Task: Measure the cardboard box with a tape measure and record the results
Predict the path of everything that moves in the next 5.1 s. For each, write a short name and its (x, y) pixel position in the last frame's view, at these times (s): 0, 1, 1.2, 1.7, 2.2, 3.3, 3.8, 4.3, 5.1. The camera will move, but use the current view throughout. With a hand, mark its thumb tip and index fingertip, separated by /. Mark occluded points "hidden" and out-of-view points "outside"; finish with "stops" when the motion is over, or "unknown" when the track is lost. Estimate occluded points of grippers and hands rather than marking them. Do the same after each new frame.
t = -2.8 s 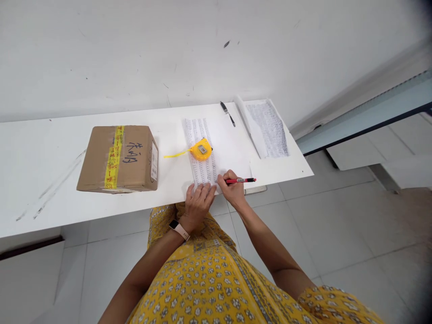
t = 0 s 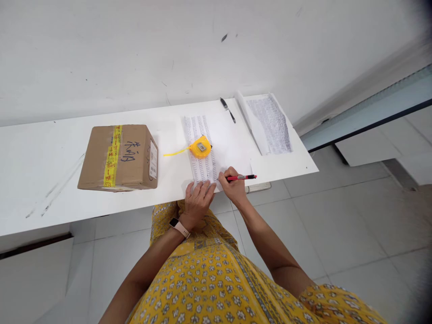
yellow tape measure: (200, 148) (200, 148) (200, 148) (200, 148) (200, 148) (141, 221) (110, 247) (94, 253) (106, 234)
red pen: (238, 177) (239, 178) (240, 177) (239, 178) (241, 164) (213, 164) stops
left hand: (212, 193)/(216, 184) (213, 194)/(216, 185) (213, 194)/(216, 184) (213, 193)/(215, 184) (213, 193)/(215, 185) (154, 222)/(138, 202) (110, 262)/(114, 218) (91, 269)/(98, 244) (75, 249)/(109, 223)
right hand: (220, 174)/(229, 182) (221, 174)/(230, 182) (221, 173)/(230, 181) (220, 173)/(229, 182) (241, 159)/(235, 153) (152, 223)/(142, 197) (118, 226)/(131, 219) (104, 120)/(122, 128) (107, 136)/(111, 138)

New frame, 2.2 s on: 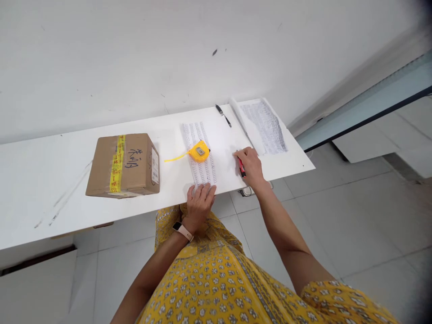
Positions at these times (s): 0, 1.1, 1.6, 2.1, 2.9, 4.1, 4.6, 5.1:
yellow tape measure: (199, 152) (150, 218) (124, 242) (107, 251) (117, 234) (47, 186) (56, 188) (53, 190)
red pen: (240, 166) (214, 163) stops
left hand: (214, 195)/(216, 187) (159, 223)/(143, 204) (119, 261)/(122, 221) (102, 270)/(107, 246) (87, 249)/(117, 225) (28, 179)/(73, 170) (33, 195)/(78, 175) unknown
right hand: (240, 160)/(233, 156) (157, 222)/(148, 199) (127, 226)/(138, 220) (112, 131)/(127, 137) (113, 145)/(117, 147) (126, 181)/(142, 179) (129, 183)/(147, 180) (127, 185)/(146, 184)

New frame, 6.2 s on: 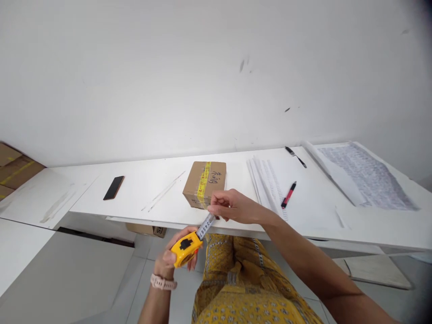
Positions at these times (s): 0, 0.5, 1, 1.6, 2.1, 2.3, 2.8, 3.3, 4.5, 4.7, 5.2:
cardboard box with yellow tape: (205, 184) (204, 183) (203, 172) (210, 176) (211, 178) (207, 170) (206, 163) (206, 165) (203, 171) stops
yellow tape measure: (186, 248) (174, 218) (174, 185) (200, 161) (201, 163) (203, 178) (206, 196) (207, 202) (182, 234) (202, 244) (265, 243)
left hand: (175, 257)/(198, 232) (168, 220)/(176, 205) (172, 184)/(177, 176) (199, 151)/(205, 154) (204, 153)/(200, 150) (205, 170)/(197, 163) (207, 195)/(208, 184) (209, 202)/(208, 190) (180, 241)/(185, 217) (201, 251)/(206, 225) (270, 258)/(259, 211)
right hand: (210, 209)/(219, 213) (213, 208)/(210, 189) (212, 165)/(209, 160) (212, 159)/(204, 151) (212, 155)/(202, 152) (213, 151)/(204, 150) (215, 144)/(206, 145) (215, 146)/(206, 146) (209, 186)/(202, 180) (246, 178)/(237, 166) (299, 222)/(289, 217)

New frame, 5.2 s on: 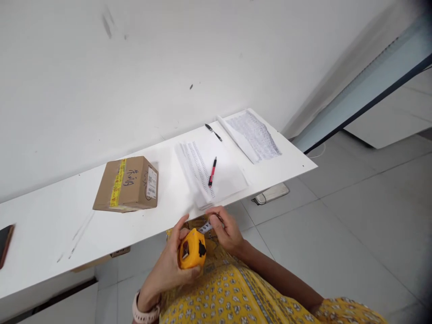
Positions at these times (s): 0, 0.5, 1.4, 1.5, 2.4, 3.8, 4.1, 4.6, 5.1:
yellow tape measure: (193, 250) (196, 160) (190, 168) stops
red pen: (213, 171) (211, 178) (241, 183) (239, 190) (236, 198) stops
left hand: (198, 265)/(185, 216) (204, 167)/(191, 144) (213, 212)/(215, 203) stops
right hand: (214, 216)/(207, 213) (207, 162)/(212, 157) (229, 187)/(226, 192) (224, 191)/(224, 193) (217, 195)/(225, 201) stops

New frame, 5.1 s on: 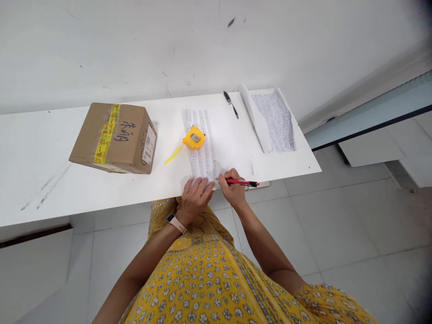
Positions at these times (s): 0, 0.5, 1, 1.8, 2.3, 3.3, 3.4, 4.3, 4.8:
yellow tape measure: (194, 139) (194, 139) (194, 139) (194, 139) (187, 140) (113, 211) (107, 216) (93, 226) (97, 220)
red pen: (238, 182) (239, 181) (239, 181) (241, 163) (206, 149) stops
left hand: (211, 191)/(215, 183) (212, 191)/(215, 183) (212, 191)/(215, 183) (211, 192)/(214, 184) (204, 196)/(212, 186) (106, 232)/(92, 193) (98, 235)/(92, 195) (46, 247)/(89, 222) (56, 237)/(96, 214)
right hand: (220, 175)/(226, 182) (221, 175)/(227, 182) (221, 174)/(228, 181) (235, 156)/(231, 153) (186, 147)/(186, 131) (125, 196)/(123, 178) (116, 193)/(118, 170) (92, 120)/(109, 130) (98, 117)/(113, 131)

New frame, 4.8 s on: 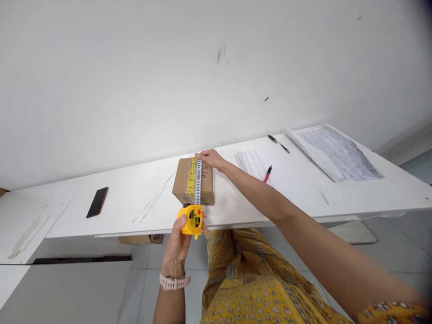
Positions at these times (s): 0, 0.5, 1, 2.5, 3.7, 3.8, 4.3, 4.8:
cardboard box with yellow tape: (193, 182) (193, 182) (193, 182) (193, 182) (191, 175) (191, 173) (194, 179) (200, 184)
yellow tape measure: (191, 220) (152, 203) (160, 185) (175, 219) (171, 204) (171, 199) (170, 192) (194, 185)
left hand: (187, 214)/(198, 210) (149, 200)/(159, 191) (155, 178)/(165, 177) (177, 220)/(185, 205) (172, 199)/(170, 194) (172, 196)/(169, 190) (171, 184)/(168, 179) (193, 171)/(198, 173)
right hand: (194, 155)/(198, 163) (211, 173)/(221, 182) (205, 183)/(216, 192) (204, 207)/(213, 214) (192, 163)/(191, 164) (193, 153)/(191, 161) (190, 143)/(197, 160) (192, 151)/(200, 165)

